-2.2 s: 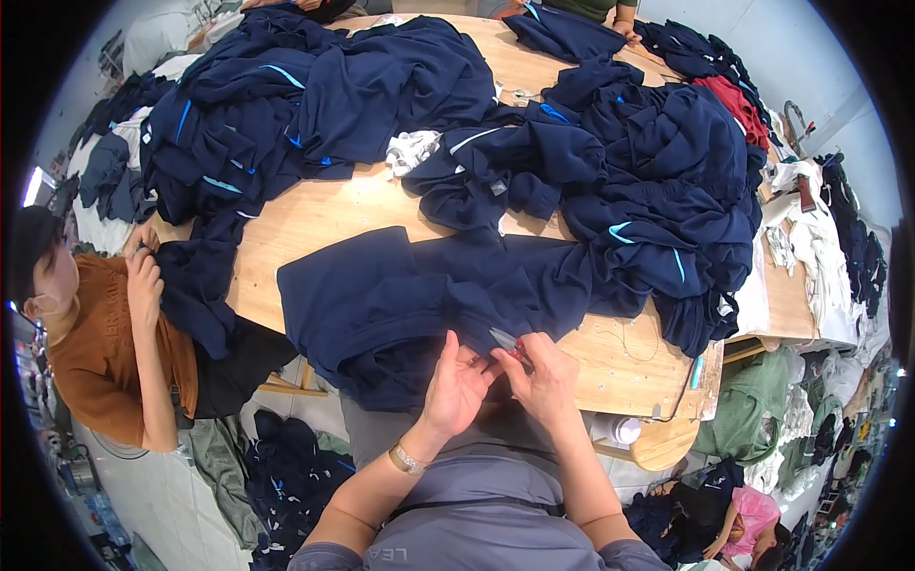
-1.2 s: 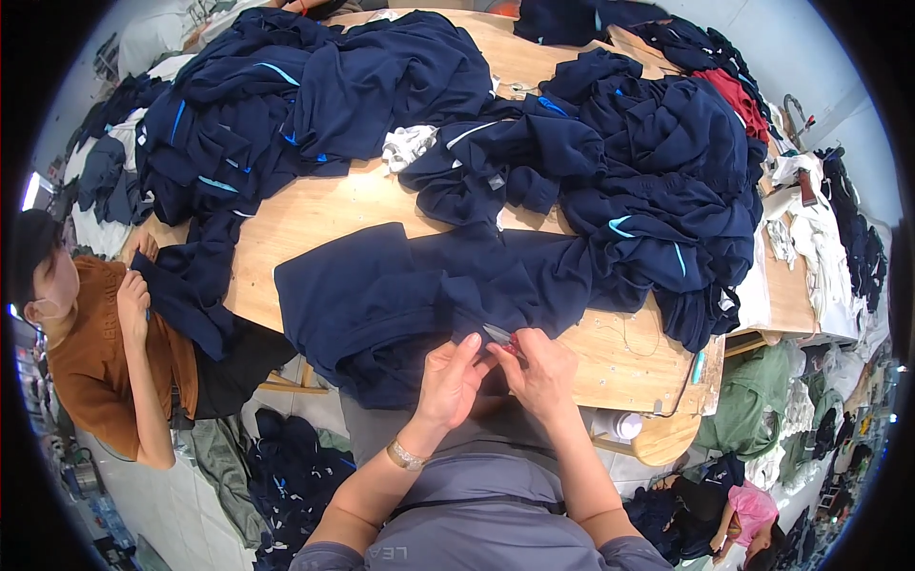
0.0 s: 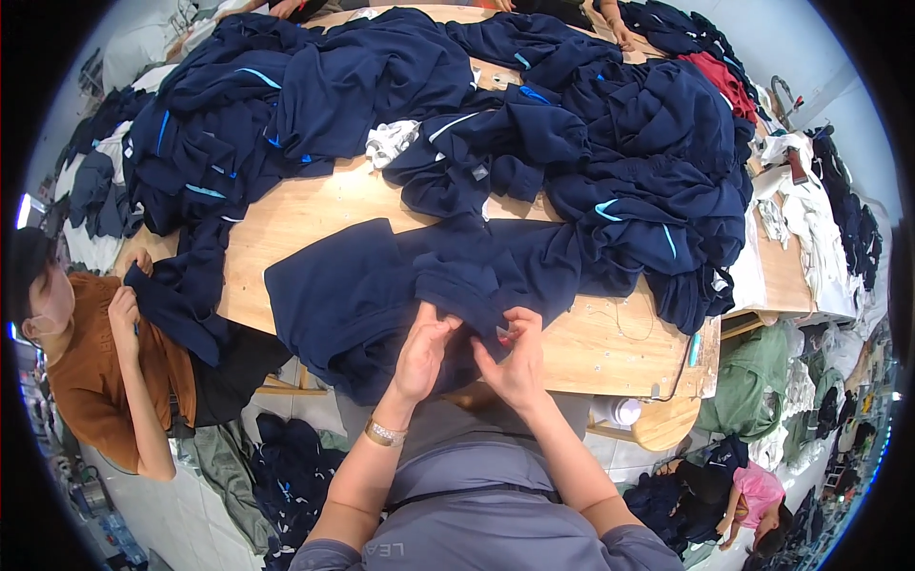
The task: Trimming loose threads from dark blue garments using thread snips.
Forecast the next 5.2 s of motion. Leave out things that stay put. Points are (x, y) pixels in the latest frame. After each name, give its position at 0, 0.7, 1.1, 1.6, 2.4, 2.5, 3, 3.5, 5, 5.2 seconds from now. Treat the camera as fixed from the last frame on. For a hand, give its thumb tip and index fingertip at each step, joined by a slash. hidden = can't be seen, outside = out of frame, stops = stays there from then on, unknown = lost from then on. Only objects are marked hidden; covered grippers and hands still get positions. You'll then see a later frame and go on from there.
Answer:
dark blue garment: (433, 297) (436, 310) (438, 306) (440, 297) (430, 294) (430, 293) (425, 293) (423, 290) (420, 304) (419, 310)
red-handled thread snips: (508, 335) (547, 305) (539, 301) (522, 288) (516, 308) (503, 320) (497, 324) (529, 297) (597, 235) (436, 220)
left hand: (443, 321)/(455, 283) (456, 300)/(450, 316) (475, 326)/(469, 273) (483, 340)/(474, 308) (464, 324)/(457, 321) (468, 325)/(461, 322) (470, 335)/(465, 326) (488, 338)/(471, 309) (439, 287)/(434, 288) (434, 289)/(426, 290)
right hand: (477, 340)/(508, 324) (512, 323)/(531, 320) (505, 309)/(523, 309) (485, 299)/(505, 302) (501, 322)/(520, 320) (494, 326)/(517, 325) (486, 335)/(514, 330) (498, 317)/(512, 309) (536, 228)/(544, 240) (433, 195)/(429, 186)

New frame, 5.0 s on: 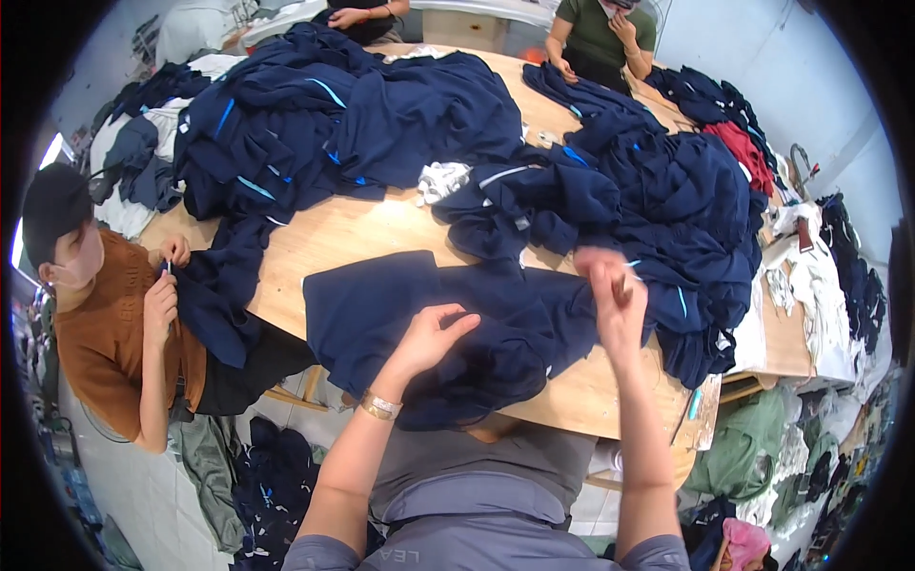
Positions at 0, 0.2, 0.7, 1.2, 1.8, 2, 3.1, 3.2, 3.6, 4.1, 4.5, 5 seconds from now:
dark blue garment: (455, 334) (451, 339) (449, 334) (446, 337) (476, 337) (479, 329) (462, 320) stops
red-handled thread snips: (623, 288) (497, 258) (501, 240) (512, 287) (522, 334) (543, 327) (531, 344) (526, 353) (521, 351) stops
left hand: (476, 320)/(468, 322) (469, 323)/(459, 323) (451, 307)/(464, 303) (459, 310)/(479, 298) (501, 374)/(494, 340) (499, 364)/(498, 351) (491, 354)/(488, 352) (491, 355)/(488, 353) (492, 360)/(490, 355) (493, 363)/(491, 353) (496, 366)/(495, 356) (499, 370)/(498, 355)
right hand: (573, 277)/(578, 288) (497, 236)/(495, 228) (521, 221)/(511, 223) (561, 256)/(562, 254) (503, 338)/(504, 342) (509, 331)/(505, 335) (524, 355)/(538, 356) (519, 364)/(538, 360) (517, 362)/(535, 359) (519, 363)/(536, 358) (515, 366)/(536, 361) (518, 358)/(536, 358)

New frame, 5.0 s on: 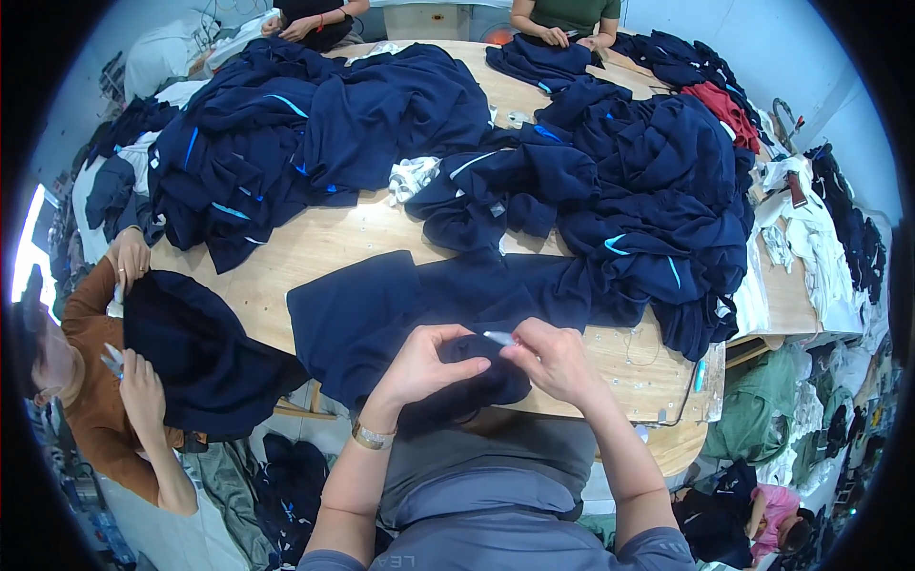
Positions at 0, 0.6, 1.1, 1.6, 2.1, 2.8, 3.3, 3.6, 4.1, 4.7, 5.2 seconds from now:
dark blue garment: (440, 321) (443, 330) (443, 325) (446, 327) (448, 327) (447, 338) (456, 339) (438, 340) (425, 341) (419, 336) (416, 329)
red-handled thread snips: (508, 340) (537, 323) (520, 328) (528, 319) (501, 343) (574, 313) (590, 311) (520, 308) (549, 283) (470, 309) (472, 325)
left hand: (486, 367)/(484, 351) (464, 332)/(470, 333) (481, 351)/(481, 337) (460, 349)/(466, 333) (466, 355)/(473, 342) (473, 362)/(461, 328) (455, 323)/(455, 323) (476, 351)/(467, 335) (422, 349)/(418, 332) (408, 353)/(384, 340) (371, 332)/(391, 323)
right hand: (504, 352)/(523, 350) (500, 339)/(520, 331) (490, 339)/(500, 325) (511, 331)/(532, 329) (496, 355)/(521, 350) (537, 317)/(566, 316) (565, 323)/(586, 316) (492, 336)/(505, 301) (515, 307)/(537, 292) (465, 329)/(472, 305) (454, 347)/(466, 323)

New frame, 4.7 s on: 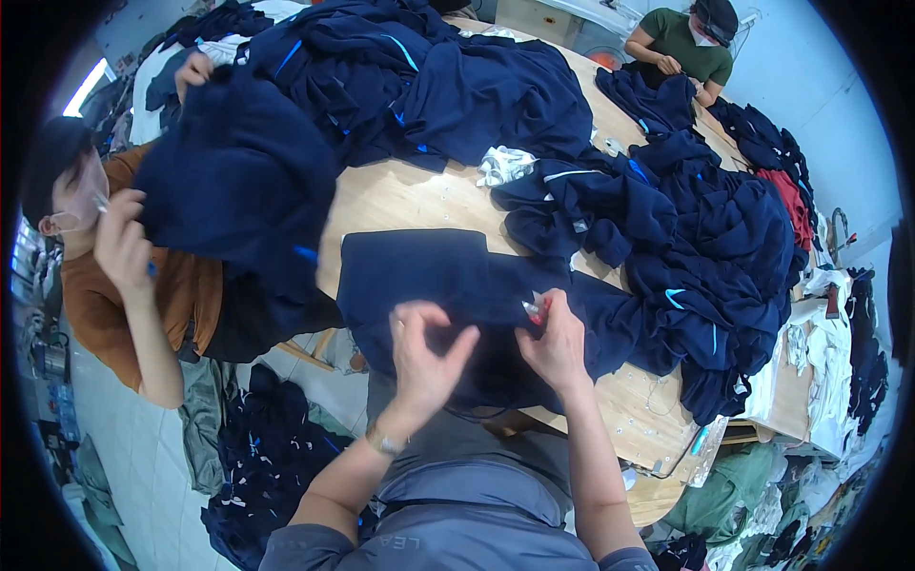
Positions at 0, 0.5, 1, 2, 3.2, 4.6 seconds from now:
red-handled thread snips: (535, 311) (532, 326) (509, 338) (512, 390) (495, 332) (499, 335)
left hand: (462, 335)/(444, 315) (435, 303)/(459, 300) (443, 322)/(437, 333) (442, 317)/(448, 308) (440, 319)/(460, 319) (442, 317)/(458, 312)
right hand: (522, 328)/(540, 309) (508, 343)/(528, 323) (483, 331)/(502, 333) (495, 390)/(503, 387) (489, 343)/(516, 340) (491, 347)/(516, 345)

